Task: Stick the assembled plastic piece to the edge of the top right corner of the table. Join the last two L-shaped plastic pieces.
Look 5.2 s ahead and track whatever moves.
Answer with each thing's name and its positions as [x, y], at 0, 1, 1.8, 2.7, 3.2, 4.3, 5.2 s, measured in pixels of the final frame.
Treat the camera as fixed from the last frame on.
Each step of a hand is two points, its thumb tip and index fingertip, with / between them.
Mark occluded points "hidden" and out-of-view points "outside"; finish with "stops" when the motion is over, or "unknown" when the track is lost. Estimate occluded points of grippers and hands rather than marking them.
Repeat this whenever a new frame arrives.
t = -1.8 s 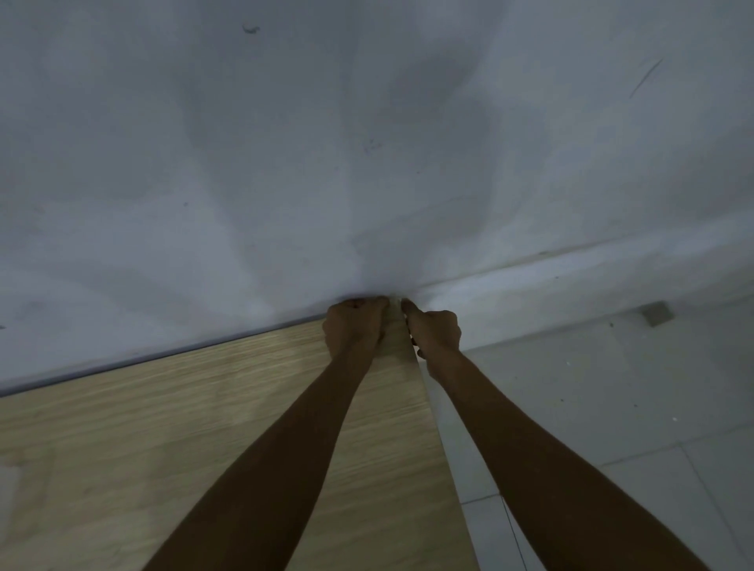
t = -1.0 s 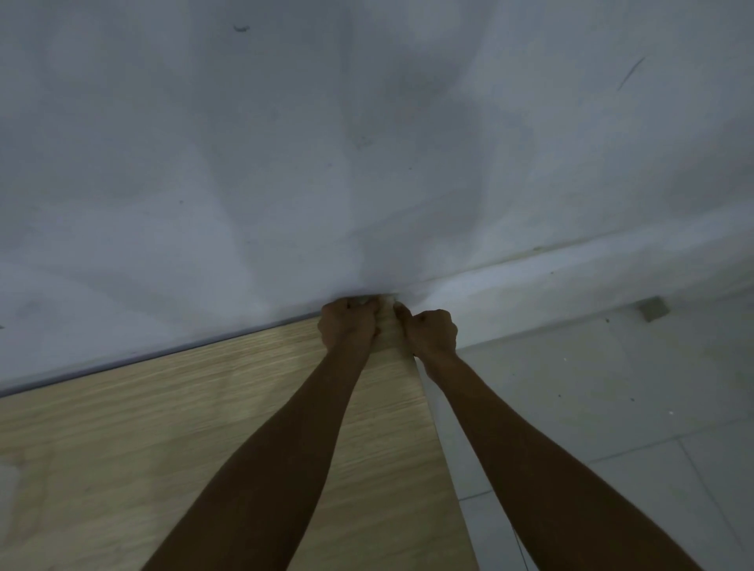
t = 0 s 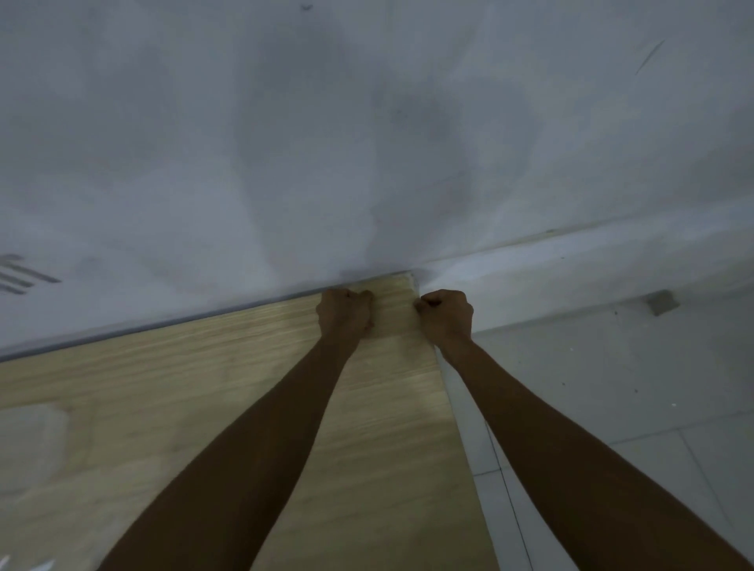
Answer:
left hand: [369, 295]/[369, 308] [51, 449]/[21, 373] outside outside outside outside outside
right hand: [418, 300]/[419, 302] [85, 465]/[94, 363] outside outside outside outside outside

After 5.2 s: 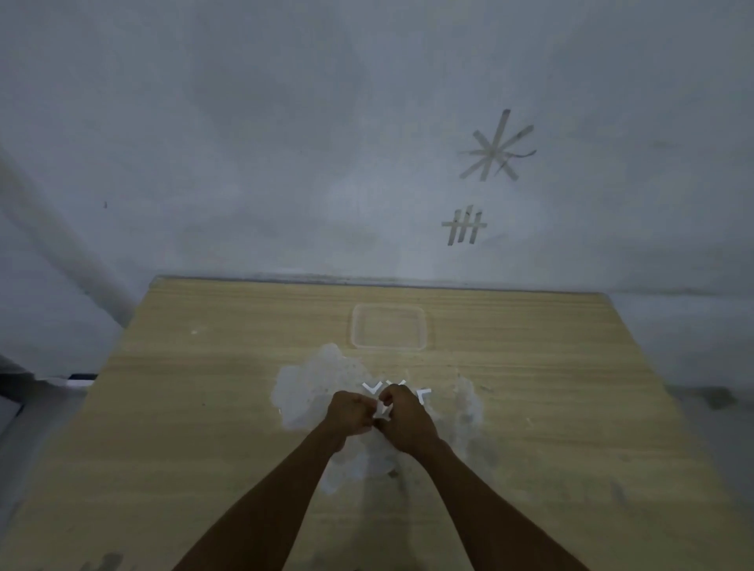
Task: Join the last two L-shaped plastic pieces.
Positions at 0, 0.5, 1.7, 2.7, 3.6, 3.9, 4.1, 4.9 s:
L-shaped plastic corner guard: [381, 411] [377, 412] [385, 408] hidden hidden hidden hidden [378, 386]
left hand: [373, 409]/[375, 407] [366, 413]/[371, 409] [384, 409]/[385, 410] [383, 400]/[383, 400] [383, 390]/[387, 386] [384, 389]/[391, 383] [388, 385]/[392, 382] [385, 376]/[391, 372]
right hand: [376, 418]/[382, 401] [371, 420]/[380, 403] [386, 405]/[386, 408] [376, 385]/[387, 403] [388, 375]/[387, 385] [390, 371]/[391, 377] [394, 367]/[392, 373] [388, 363]/[384, 369]

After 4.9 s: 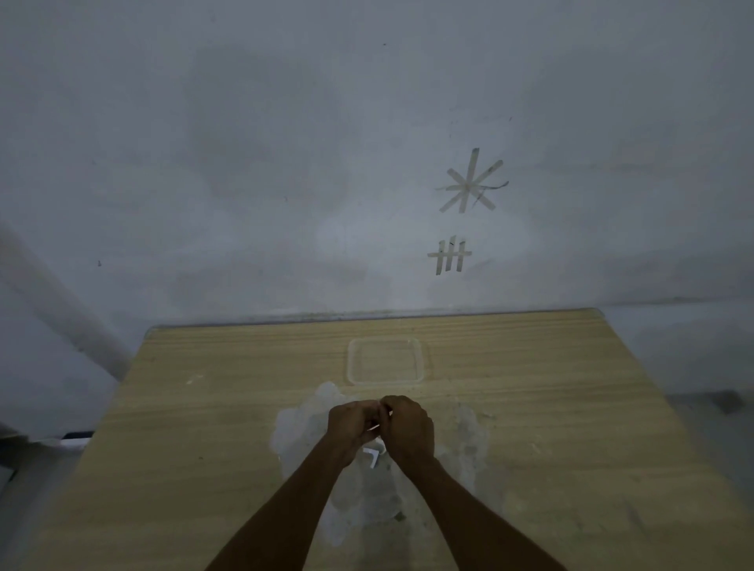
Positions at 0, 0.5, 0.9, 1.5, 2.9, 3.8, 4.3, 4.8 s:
L-shaped plastic corner guard: [376, 425] [378, 425] [378, 422] [377, 421] [371, 430] [364, 428] [356, 429] [357, 431]
white adhesive backing strip: hidden hidden hidden hidden hidden hidden [407, 429] [415, 466]
left hand: [382, 415]/[388, 410] [383, 420]/[387, 411] [384, 422]/[386, 414] [376, 414]/[377, 410] [363, 426]/[371, 417] [346, 426]/[358, 425] [353, 430]/[357, 423] [350, 437]/[354, 418]
right hand: [384, 400]/[381, 407] [385, 401]/[383, 409] [383, 406]/[381, 412] [383, 413]/[379, 420] [385, 429]/[378, 430] [375, 419]/[375, 428] [410, 435]/[404, 436] [428, 466]/[428, 447]

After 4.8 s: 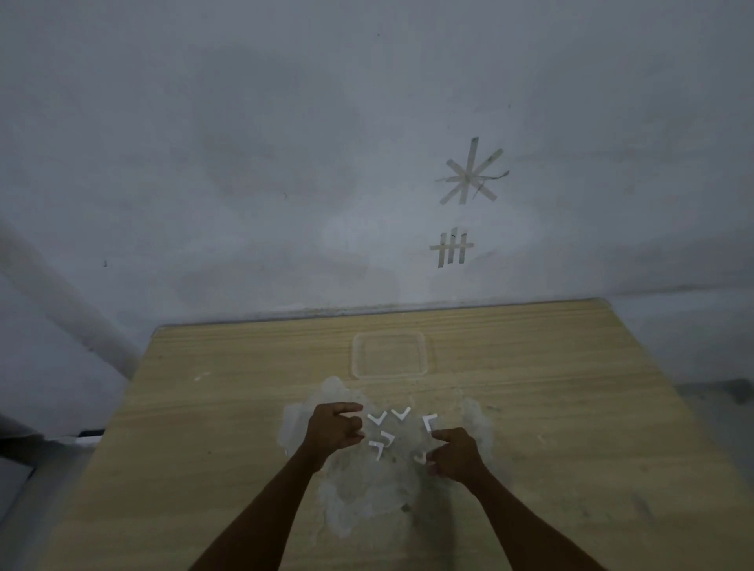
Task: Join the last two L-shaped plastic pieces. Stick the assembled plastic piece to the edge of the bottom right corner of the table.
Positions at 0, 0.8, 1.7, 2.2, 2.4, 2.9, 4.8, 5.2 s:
L-shaped plastic corner guard: [362, 424] [395, 425] [461, 426] [503, 443] [530, 441] [644, 453] outside outside
left hand: [355, 429]/[358, 411] [383, 419]/[385, 421] [444, 442]/[447, 438] [484, 458]/[487, 454] [508, 455]/[511, 451] [625, 465]/[627, 459] outside outside
right hand: [433, 457]/[433, 439] [387, 433]/[394, 418] [454, 425]/[458, 419] [493, 445]/[500, 443] [518, 444]/[528, 443] [625, 452]/[635, 452] outside outside

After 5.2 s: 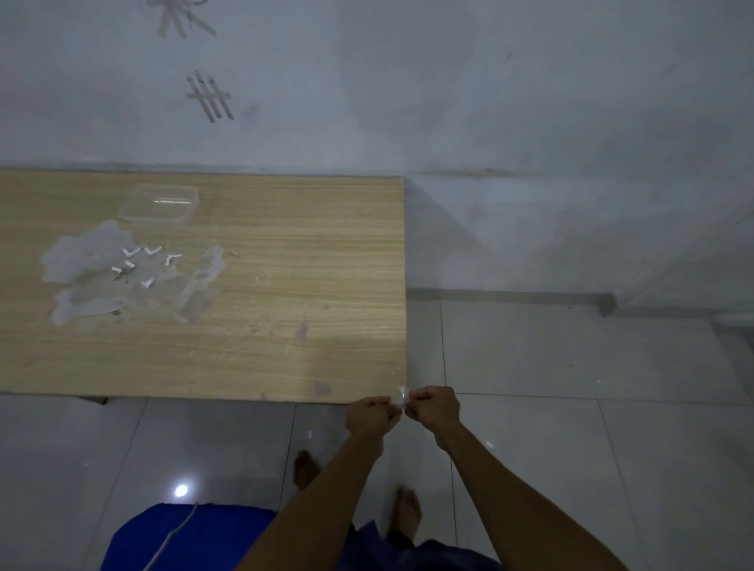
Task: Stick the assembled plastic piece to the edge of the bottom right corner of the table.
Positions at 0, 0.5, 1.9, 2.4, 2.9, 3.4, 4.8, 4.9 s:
left hand: [397, 412]/[393, 401] [398, 413]/[394, 402] [396, 408]/[389, 407] [391, 403]/[386, 402] [354, 393]/[355, 404] [196, 260]/[173, 239] [124, 262]/[117, 252] [128, 253]/[123, 247]
right hand: [404, 408]/[405, 399] [403, 406]/[406, 399] [402, 393]/[401, 402] [398, 391]/[405, 402] [389, 324]/[411, 333] [233, 257]/[266, 226] [132, 251]/[149, 238] [133, 249]/[150, 240]

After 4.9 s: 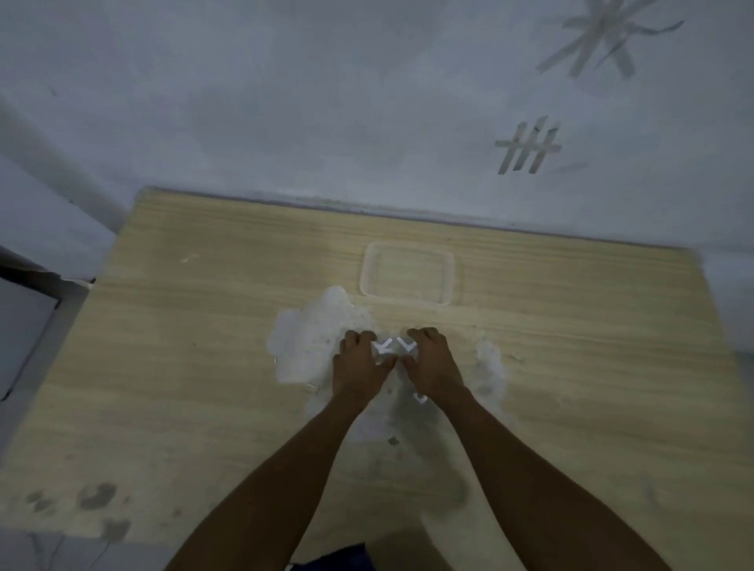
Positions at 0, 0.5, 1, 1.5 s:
white L-shaped plastic piece: [382, 346] [382, 348] [381, 348] [377, 326]
white L-shaped plastic piece: [406, 346] [408, 347] [413, 349] [417, 326]
left hand: [391, 354]/[372, 337] [384, 355]/[379, 348] [374, 355]/[373, 346] [375, 335]/[372, 327]
right hand: [404, 353]/[409, 332] [408, 348]/[411, 334] [422, 358]/[417, 336] [419, 337]/[420, 316]

